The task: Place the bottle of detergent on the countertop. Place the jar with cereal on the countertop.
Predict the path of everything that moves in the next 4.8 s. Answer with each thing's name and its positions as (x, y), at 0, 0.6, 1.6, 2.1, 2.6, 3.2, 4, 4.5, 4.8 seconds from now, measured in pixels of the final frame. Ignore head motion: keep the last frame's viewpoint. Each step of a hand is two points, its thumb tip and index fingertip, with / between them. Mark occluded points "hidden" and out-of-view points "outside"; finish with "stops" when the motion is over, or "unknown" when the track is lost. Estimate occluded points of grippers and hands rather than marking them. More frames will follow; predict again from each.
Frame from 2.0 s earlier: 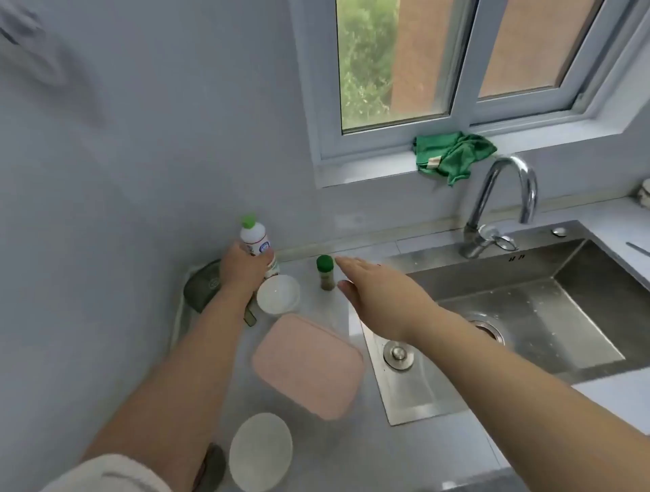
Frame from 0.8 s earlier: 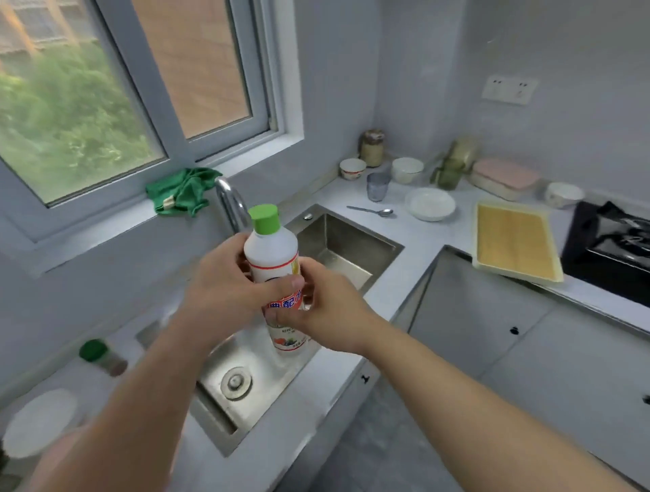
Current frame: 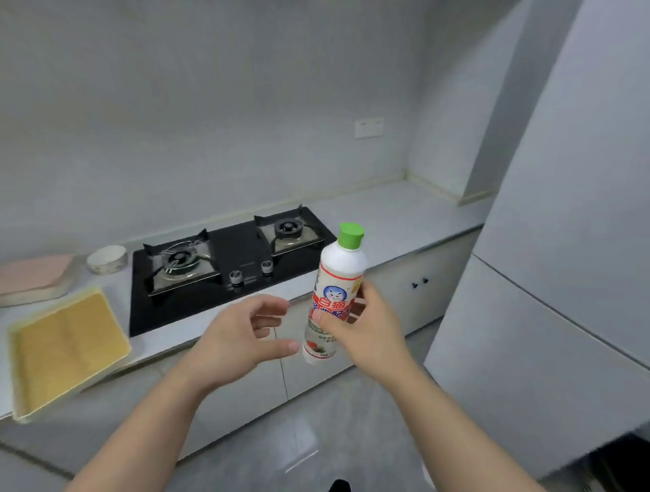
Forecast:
white detergent bottle with green cap: (333, 296) (419, 208) (439, 168) (448, 173) (455, 182) (456, 182) (456, 182) hidden hidden
left hand: (303, 353)/(289, 310) (417, 246)/(410, 224) (438, 189)/(432, 178) (446, 187)/(444, 179) (453, 192)/(451, 185) (436, 192)/(431, 189) (404, 181)/(406, 182) (314, 202)/(312, 202) (218, 257)/(218, 256)
right hand: (314, 318)/(334, 290) (408, 218)/(425, 204) (434, 167)/(443, 161) (453, 181)/(453, 178) (455, 201)/(452, 201) (458, 196)/(456, 200) (436, 179)/(431, 179) (354, 191)/(351, 193) (262, 227)/(260, 223)

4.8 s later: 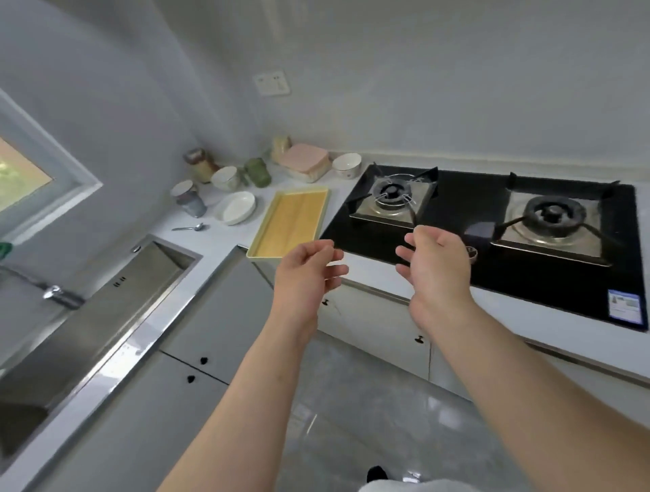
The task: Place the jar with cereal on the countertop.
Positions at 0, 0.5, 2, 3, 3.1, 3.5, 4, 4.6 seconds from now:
glass cereal jar with Snoopy lid: (200, 165) (200, 165) (200, 163) (186, 127) (193, 126) (239, 127) (358, 233) (648, 356)
left hand: (329, 248)/(334, 245) (201, 237)/(206, 233) (203, 153)/(198, 150) (172, 115)/(175, 91) (175, 115)/(182, 87) (197, 119)/(227, 80) (256, 228)/(335, 185) (550, 341)/outside
right hand: (421, 233)/(417, 226) (258, 206)/(255, 204) (199, 148)/(199, 148) (198, 126)/(190, 139) (202, 120)/(189, 129) (242, 121)/(231, 126) (353, 236)/(343, 207) outside/(636, 324)

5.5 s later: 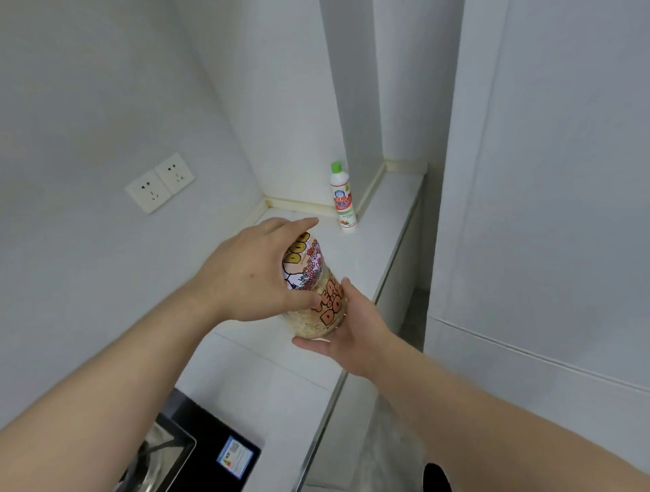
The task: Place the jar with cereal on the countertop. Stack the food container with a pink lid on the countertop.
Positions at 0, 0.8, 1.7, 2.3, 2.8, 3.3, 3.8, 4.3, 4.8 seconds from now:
glass cereal jar with Snoopy lid: (313, 287) (309, 215) (314, 220) (319, 223) (320, 224) (315, 216) (318, 208) stops
left hand: (322, 300)/(321, 215) (313, 200)/(306, 166) (316, 213)/(314, 188) (320, 217)/(318, 193) (323, 221)/(318, 194) (315, 215)/(303, 192) (317, 209)/(308, 186) (311, 213)/(296, 189) (257, 208)/(257, 204)
right hand: (345, 283)/(312, 291) (322, 213)/(310, 222) (318, 226)/(315, 232) (319, 229)/(318, 233) (320, 230)/(319, 236) (321, 222)/(317, 230) (322, 218)/(317, 220) (320, 221)/(318, 227) (301, 208)/(297, 208)

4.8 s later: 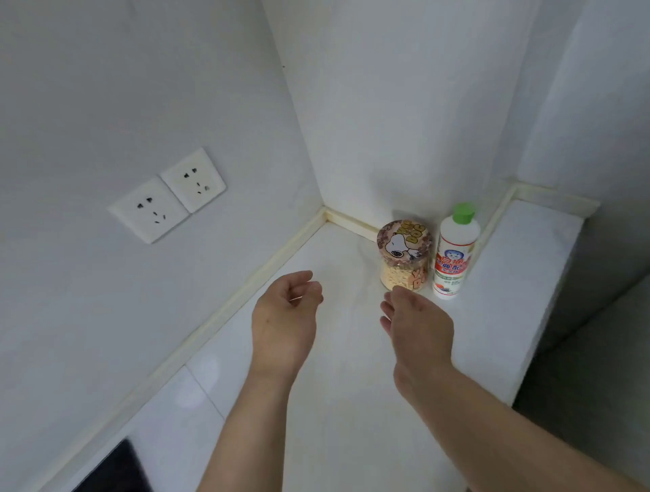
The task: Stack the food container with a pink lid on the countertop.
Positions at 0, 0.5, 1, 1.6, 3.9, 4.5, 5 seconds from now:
left hand: (313, 285)/(314, 275) outside unknown
right hand: (392, 292)/(386, 293) (350, 456)/(344, 464) unknown

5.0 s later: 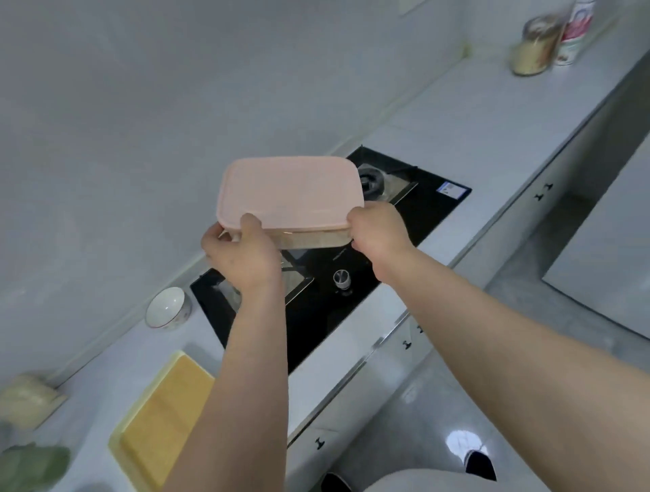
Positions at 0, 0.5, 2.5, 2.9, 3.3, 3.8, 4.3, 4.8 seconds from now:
food container with pink lid: (291, 199) (445, 118) (425, 91) (419, 91) stops
left hand: (247, 217)/(228, 219) (418, 119)/(390, 117) (426, 104)/(426, 97) (423, 100)/(422, 95) unknown
right hand: (358, 221)/(347, 227) (510, 145)/(502, 145) (458, 76)/(450, 82) (451, 75)/(446, 80) (450, 78)/(448, 90) (411, 114)/(419, 123) (404, 293)/(428, 280) outside

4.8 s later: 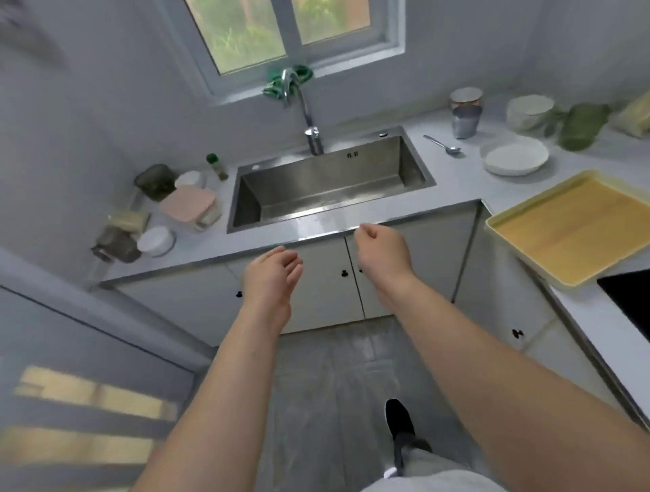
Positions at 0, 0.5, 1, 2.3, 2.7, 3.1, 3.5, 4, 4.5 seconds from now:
food container with pink lid: (190, 206) (190, 206) (190, 206) (187, 171) (232, 140) (322, 128) (461, 154) outside outside
left hand: (291, 258)/(293, 252) (194, 216)/(192, 213) (159, 180)/(158, 180) (172, 153)/(164, 155) (214, 119)/(206, 121) (303, 94)/(297, 97) (439, 107)/(427, 106) outside outside
right hand: (363, 234)/(375, 243) (244, 191)/(247, 191) (198, 192)/(198, 186) (196, 175)/(201, 177) (243, 149)/(250, 151) (338, 141)/(354, 149) (488, 177)/(522, 195) outside outside

